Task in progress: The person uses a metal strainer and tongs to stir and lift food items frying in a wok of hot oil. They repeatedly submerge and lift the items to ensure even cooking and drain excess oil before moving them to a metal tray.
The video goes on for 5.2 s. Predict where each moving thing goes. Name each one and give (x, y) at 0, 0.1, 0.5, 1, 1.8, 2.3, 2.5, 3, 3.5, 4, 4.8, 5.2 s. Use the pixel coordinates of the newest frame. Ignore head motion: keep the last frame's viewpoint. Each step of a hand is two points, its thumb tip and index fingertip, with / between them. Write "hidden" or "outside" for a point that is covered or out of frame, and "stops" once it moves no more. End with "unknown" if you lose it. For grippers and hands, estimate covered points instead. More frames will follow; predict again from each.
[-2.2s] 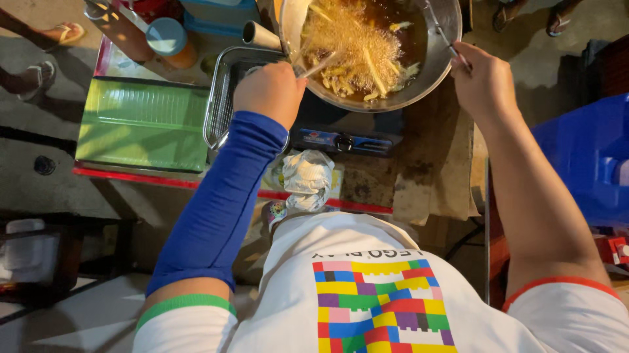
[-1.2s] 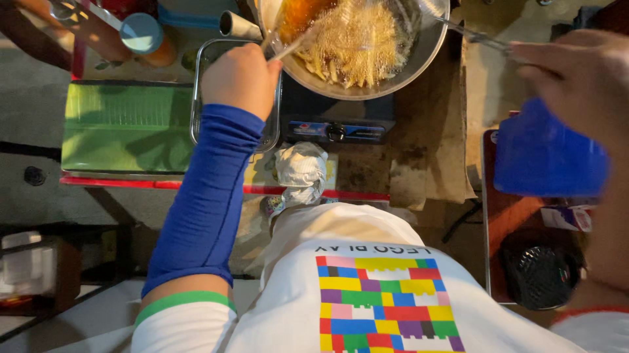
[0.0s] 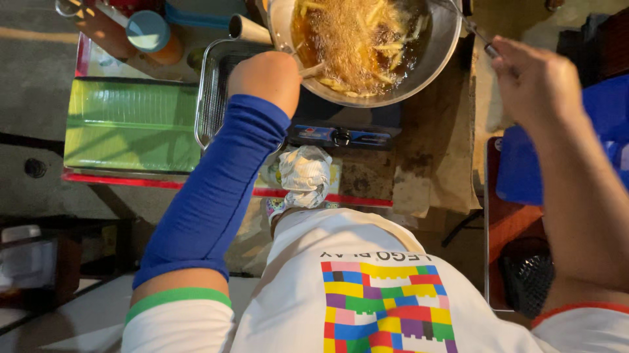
metal tongs: (309, 69) (311, 69) (331, 63) (347, 39) (314, 28) (317, 27) (317, 34) (328, 42) (344, 46) (337, 44) (322, 48) (322, 46)
long-handled metal mesh strainer: (462, 18) (459, 30) (421, 50) (455, 23) (433, 33) (432, 45) (417, 60) (487, 38) (442, 53) (440, 44) (410, 53) (426, 38)
batch of french fries: (352, 46) (355, 45) (361, 37) (381, 22) (369, 17) (370, 20) (369, 23) (378, 35) (380, 35) (377, 33) (366, 35) (373, 35)
left hand: (293, 74)/(284, 78) (291, 73)/(287, 79) (322, 67)/(313, 70) (339, 49)/(325, 52) (309, 45)/(288, 47) (309, 41)/(289, 40) (307, 46)/(288, 46) (307, 44)/(302, 46) (322, 42)/(320, 46) (326, 51)/(315, 51) (316, 63)/(297, 64) (317, 62)/(298, 64)
right hand: (493, 57)/(495, 42) (487, 73)/(483, 55) (461, 93)/(455, 81) (493, 83)/(494, 62) (463, 63)/(462, 43) (484, 103)/(479, 85) (474, 111)/(467, 96) (509, 95)/(512, 74) (459, 103)/(457, 91) (460, 97)/(461, 81) (442, 104)/(442, 88) (443, 95)/(447, 76)

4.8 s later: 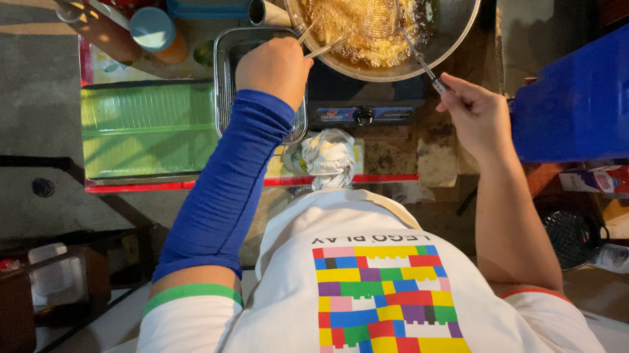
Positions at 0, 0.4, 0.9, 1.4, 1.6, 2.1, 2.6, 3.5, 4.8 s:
metal tongs: (317, 46) (317, 45) (312, 44) (306, 49) (299, 48) (282, 33) (283, 24) (303, 41) (329, 50)
long-handled metal mesh strainer: (410, 44) (425, 26) (456, 18) (436, 31) (449, 13) (425, 18) (416, 17) (451, 24) (423, 32)
left hand: (313, 63)/(293, 65) (313, 62)/(294, 65) (308, 60)/(289, 65) (302, 66)/(283, 69) (296, 66)/(278, 69) (286, 46)/(260, 44) (284, 44)/(256, 44) (298, 60)/(277, 63) (319, 62)/(306, 67)
right hand: (446, 94)/(445, 78) (447, 85)/(450, 65) (472, 73)/(477, 53) (454, 76)/(457, 57) (471, 60)/(476, 39) (438, 38)/(437, 19) (486, 56)/(479, 41) (525, 64)/(520, 44) (460, 80)/(454, 68)

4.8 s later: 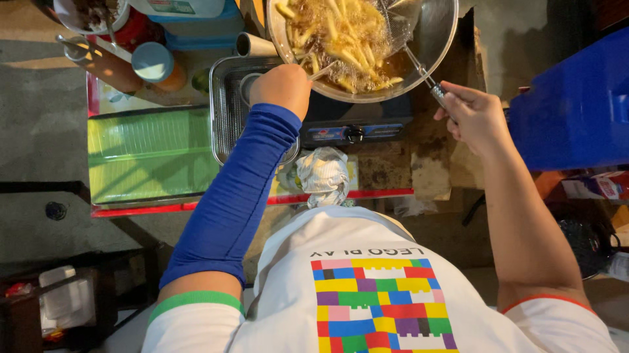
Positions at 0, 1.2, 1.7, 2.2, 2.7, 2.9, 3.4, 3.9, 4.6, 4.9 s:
metal tongs: (319, 72) (300, 87) (292, 96) (301, 73) (308, 56) (315, 42) (320, 57) (297, 80) (285, 82) (279, 77)
long-handled metal mesh strainer: (408, 51) (409, 38) (398, 28) (378, 46) (376, 53) (373, 59) (383, 70) (378, 83) (362, 82) (358, 74)
batch of french fries: (344, 41) (343, 38) (336, 45) (319, 51) (314, 41) (322, 33) (336, 29) (334, 40) (343, 45) (341, 40)
left hand: (310, 84)/(299, 88) (299, 104)/(281, 110) (295, 110)/(277, 117) (304, 87)/(291, 86) (306, 75)/(295, 78) (307, 69)/(297, 66) (316, 75)/(303, 74) (290, 100)/(278, 97) (276, 107)/(264, 98) (270, 103)/(258, 95)
right hand: (447, 94)/(441, 82) (434, 94)/(435, 77) (423, 79)/(423, 64) (407, 122)/(408, 103) (402, 132)/(403, 114) (391, 139)/(392, 120) (384, 141)/(391, 124) (371, 156)/(380, 139) (372, 150)/(376, 134) (370, 141)/(374, 125)

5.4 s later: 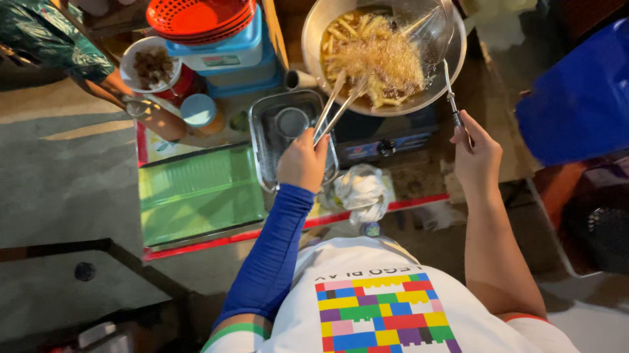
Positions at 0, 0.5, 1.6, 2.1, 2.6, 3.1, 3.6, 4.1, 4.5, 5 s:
metal tongs: (332, 112) (322, 113) (316, 124) (311, 122) (296, 117) (309, 109) (330, 105) (332, 110) (331, 114) (327, 114)
long-handled metal mesh strainer: (445, 65) (436, 50) (421, 58) (393, 48) (405, 58) (449, 32) (454, 49) (474, 17) (457, 45) (427, 71)
batch of french fries: (374, 61) (360, 48) (340, 68) (349, 66) (355, 72) (364, 66) (379, 58) (376, 55) (377, 59) (366, 61)
left hand: (327, 134)/(314, 134) (320, 135)/(309, 141) (316, 148)/(304, 153) (313, 149)/(298, 149) (295, 148)/(281, 145) (307, 138)/(294, 136) (326, 134)/(314, 134) (327, 135)/(313, 136) (327, 138)/(312, 142) (323, 139)/(308, 142)
right hand: (459, 129)/(463, 112) (452, 107)/(454, 91) (445, 85)/(442, 70) (416, 69)/(412, 53) (455, 74)/(448, 65) (532, 41)/(516, 31) (550, 65)/(503, 44) (534, 47)/(524, 34) (482, 72)/(478, 60) (467, 100)/(458, 95)

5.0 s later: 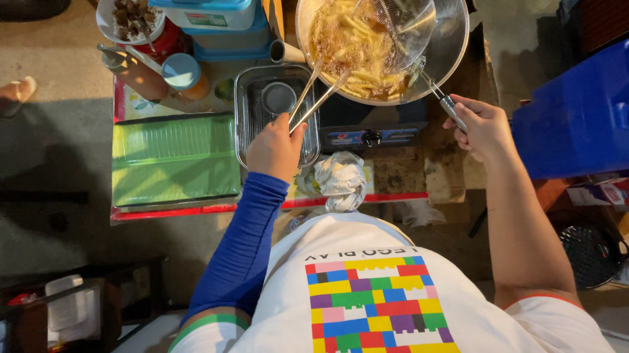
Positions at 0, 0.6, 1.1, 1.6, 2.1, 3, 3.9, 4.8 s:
long-handled metal mesh strainer: (421, 69) (434, 55) (398, 81) (450, 41) (434, 41) (451, 34) (461, 40) (416, 60)
batch of french fries: (360, 49) (362, 48) (362, 49) (368, 54) (362, 57) (377, 62) (365, 54) (356, 55)
right hand: (457, 104)/(449, 97) (466, 115)/(468, 97) (438, 132)/(434, 118) (470, 94)/(474, 77) (447, 66)/(450, 50) (525, 71)/(520, 59) (520, 61)/(513, 50) (444, 91)/(439, 83)

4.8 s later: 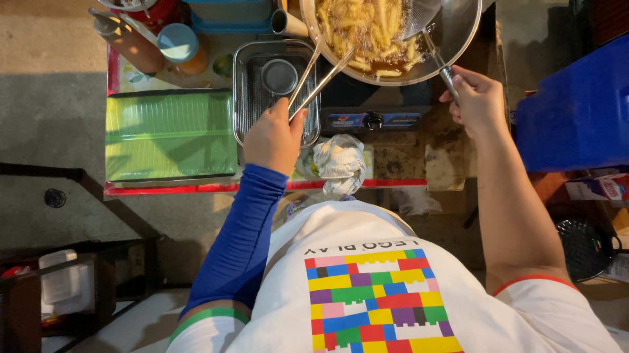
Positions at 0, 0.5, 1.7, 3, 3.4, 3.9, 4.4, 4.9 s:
metal tongs: (311, 83) (310, 88) (322, 92) (309, 89) (307, 89) (308, 88) (306, 87) (312, 92)
long-handled metal mesh strainer: (429, 41) (434, 51) (440, 55) (436, 44) (469, 19) (426, 43) (428, 37) (412, 68)
batch of french fries: (366, 33) (375, 38) (391, 22) (373, 22) (372, 25) (366, 27) (374, 31) (376, 27)
left hand: (305, 110)/(287, 112) (304, 114)/(287, 117) (313, 118)/(298, 120) (300, 116)/(284, 120) (298, 116)/(284, 117) (299, 118)/(283, 121) (297, 118)/(282, 122) (303, 121)/(287, 122)
right hand: (456, 76)/(451, 68) (464, 106)/(465, 90) (460, 120)/(463, 100) (452, 89)/(456, 70) (476, 75)/(482, 61) (443, 94)/(443, 82) (448, 103)/(451, 85) (434, 115)/(435, 100)

